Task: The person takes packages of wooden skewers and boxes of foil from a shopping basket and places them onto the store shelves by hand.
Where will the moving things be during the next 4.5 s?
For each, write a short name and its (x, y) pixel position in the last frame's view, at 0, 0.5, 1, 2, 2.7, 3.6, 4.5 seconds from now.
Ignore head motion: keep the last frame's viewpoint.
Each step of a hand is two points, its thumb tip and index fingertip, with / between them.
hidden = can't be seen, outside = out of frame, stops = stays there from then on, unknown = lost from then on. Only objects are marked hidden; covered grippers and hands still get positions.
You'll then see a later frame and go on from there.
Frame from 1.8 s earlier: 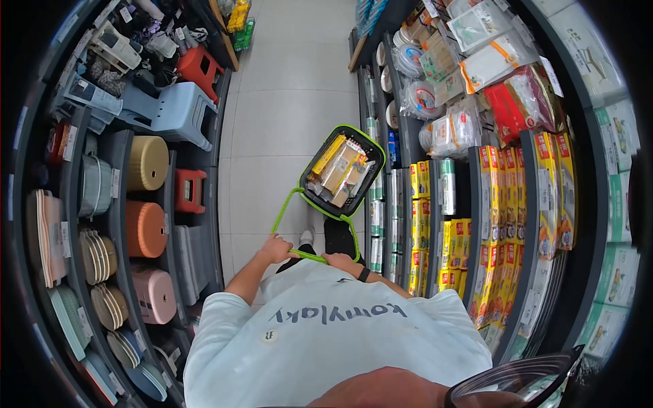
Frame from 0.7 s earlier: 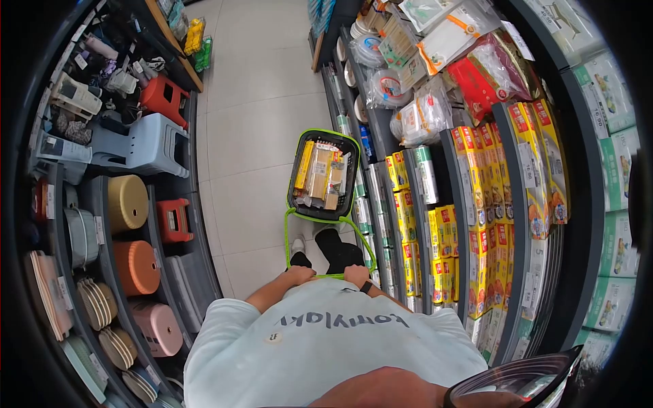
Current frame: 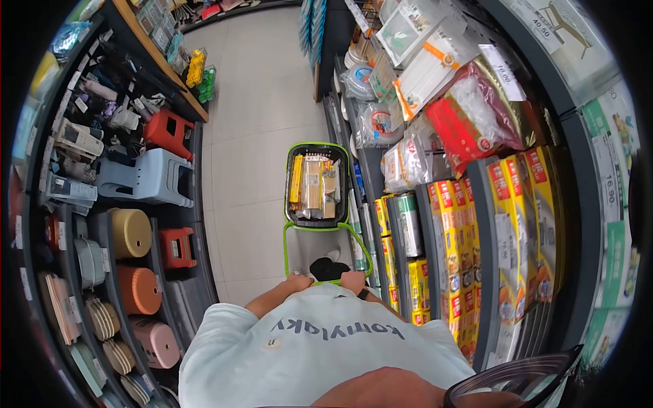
black shopping basket with green handle: (316, 186) (325, 172) (312, 152) (287, 132) (302, 169) (289, 117) (292, 116)
left hand: (314, 288)/(310, 285) (322, 263)/(320, 260) (309, 232)/(312, 231) (271, 209)/(263, 208) (304, 260)/(300, 259) (277, 194)/(272, 195) (294, 189)/(288, 193)
right hand: (344, 281)/(347, 282) (349, 265)/(353, 265) (336, 239)/(341, 240) (297, 212)/(302, 212) (332, 258)/(336, 259) (304, 190)/(308, 192) (327, 188)/(329, 190)

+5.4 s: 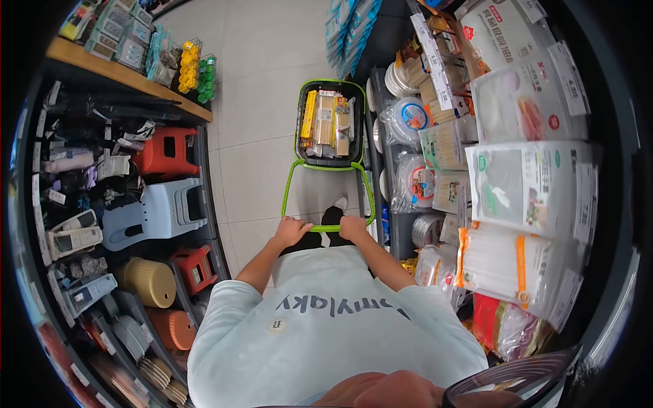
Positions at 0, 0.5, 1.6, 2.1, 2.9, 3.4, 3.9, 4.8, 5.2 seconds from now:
black shopping basket with green handle: (331, 123) (330, 106) (323, 98) (323, 104) (319, 95) (329, 125) stops
clear pack of wooden skewers: (343, 128) (343, 128) (338, 119) (342, 124) (319, 106) (325, 37) (368, 48) (407, 92) (423, 65)
left hand: (312, 227)/(302, 228) (300, 197)/(294, 202) (289, 167)/(286, 167) (296, 165)/(292, 164) (289, 162)/(287, 163) (305, 113)/(306, 119) (355, 96)/(358, 99) (353, 137)/(342, 118) (344, 141)/(335, 127)
right hand: (346, 230)/(347, 228) (338, 221)/(331, 215) (328, 143)/(333, 140) (338, 139)/(346, 137) (317, 112)/(319, 116) (322, 58)/(321, 60) (368, 68)/(364, 68) (429, 84)/(422, 80) (448, 63)/(438, 61)

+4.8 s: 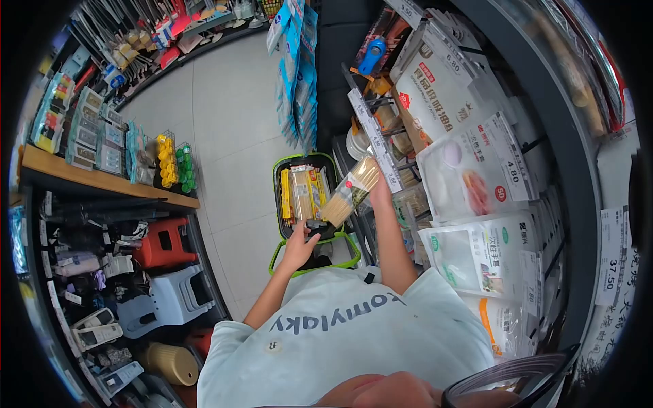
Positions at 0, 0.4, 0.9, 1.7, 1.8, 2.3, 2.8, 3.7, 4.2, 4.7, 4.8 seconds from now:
clear pack of wooden skewers: (353, 189) (359, 164) (360, 161) (356, 163) (356, 164) (377, 162) (392, 146) stops
left hand: (317, 236)/(305, 218) (311, 240)/(301, 227) (312, 243)/(307, 233) (309, 244)/(305, 236) (309, 245)/(305, 237) (310, 245)/(307, 236) (311, 243)/(311, 236) (162, 399)/(169, 373) outside outside outside
right hand: (378, 162)/(372, 158) (391, 137)/(382, 136) (385, 135)/(379, 137) (387, 138)/(378, 141) (388, 137)/(378, 141) (396, 134)/(393, 142) (376, 170)/(378, 167) (514, 363)/(498, 350) (538, 372)/(535, 375) (389, 230)/(384, 209) (358, 217)/(353, 208)

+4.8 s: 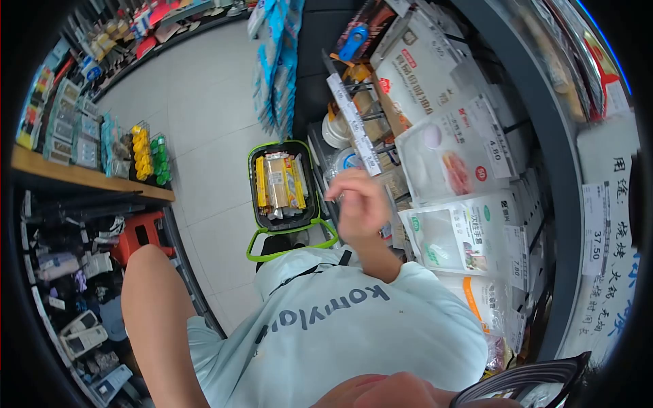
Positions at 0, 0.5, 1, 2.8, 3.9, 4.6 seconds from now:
black shopping basket with green handle: (284, 185) (284, 185) (284, 184) (281, 198) (275, 245) (270, 405)
right hand: (345, 193)/(340, 185) (300, 233)/(302, 230) (302, 242)/(306, 239) (306, 262)/(314, 264) (308, 310)/(316, 309) (362, 397)/(361, 387)

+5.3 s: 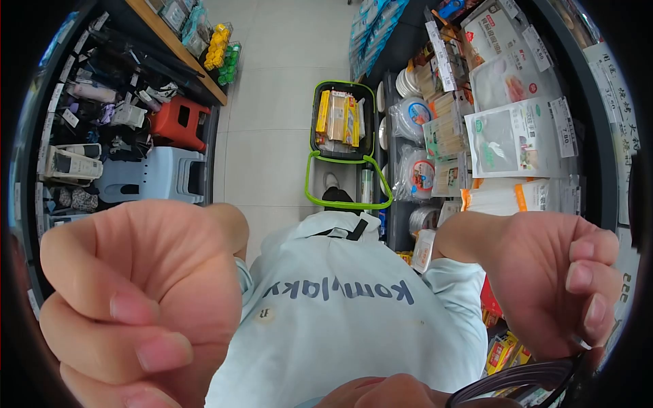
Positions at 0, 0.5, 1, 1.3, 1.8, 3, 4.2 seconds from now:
black shopping basket with green handle: (343, 120) (343, 120) (343, 120) (337, 129) (314, 196) (380, 340) outside
left hand: (140, 406)/outside outside (336, 190)/(333, 183) (327, 211)/(319, 204) (308, 233)/(299, 227) (336, 300)/(329, 294) (296, 345)/(291, 337)
right hand: (574, 355)/(593, 334) (568, 348)/(604, 297) (358, 178)/(364, 175) (360, 205)/(368, 208) (341, 236)/(349, 233) (369, 292)/(376, 291) (327, 339)/(334, 338)

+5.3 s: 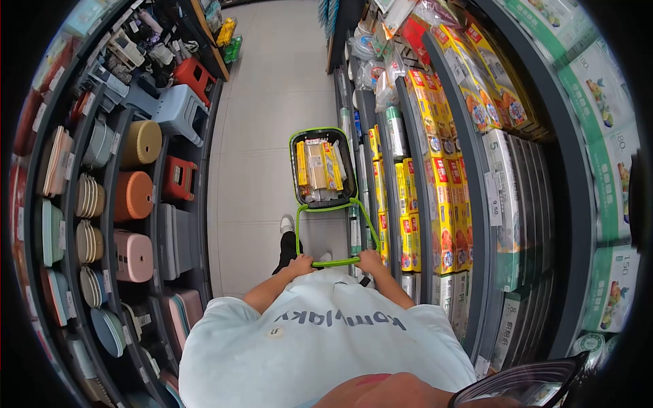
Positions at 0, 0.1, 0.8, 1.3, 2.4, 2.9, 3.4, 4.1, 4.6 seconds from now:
black shopping basket with green handle: (322, 169) (323, 173) (329, 191) (328, 186) (327, 186) (328, 185) (327, 185) (328, 183) (322, 177)
left hand: (316, 271)/(311, 262) (318, 274)/(313, 267) (320, 288)/(318, 286) (314, 280)/(312, 277) (310, 276)/(308, 273) (310, 276)/(307, 274) (311, 276)/(308, 273) (310, 273)/(308, 271) (301, 264)/(299, 262)
right hand: (355, 265)/(361, 259) (357, 270)/(363, 264) (358, 284)/(358, 278) (357, 278)/(356, 272) (355, 276)/(354, 271) (356, 276)/(354, 272) (356, 275)/(354, 271) (354, 272)/(354, 269) (347, 267)/(346, 264)

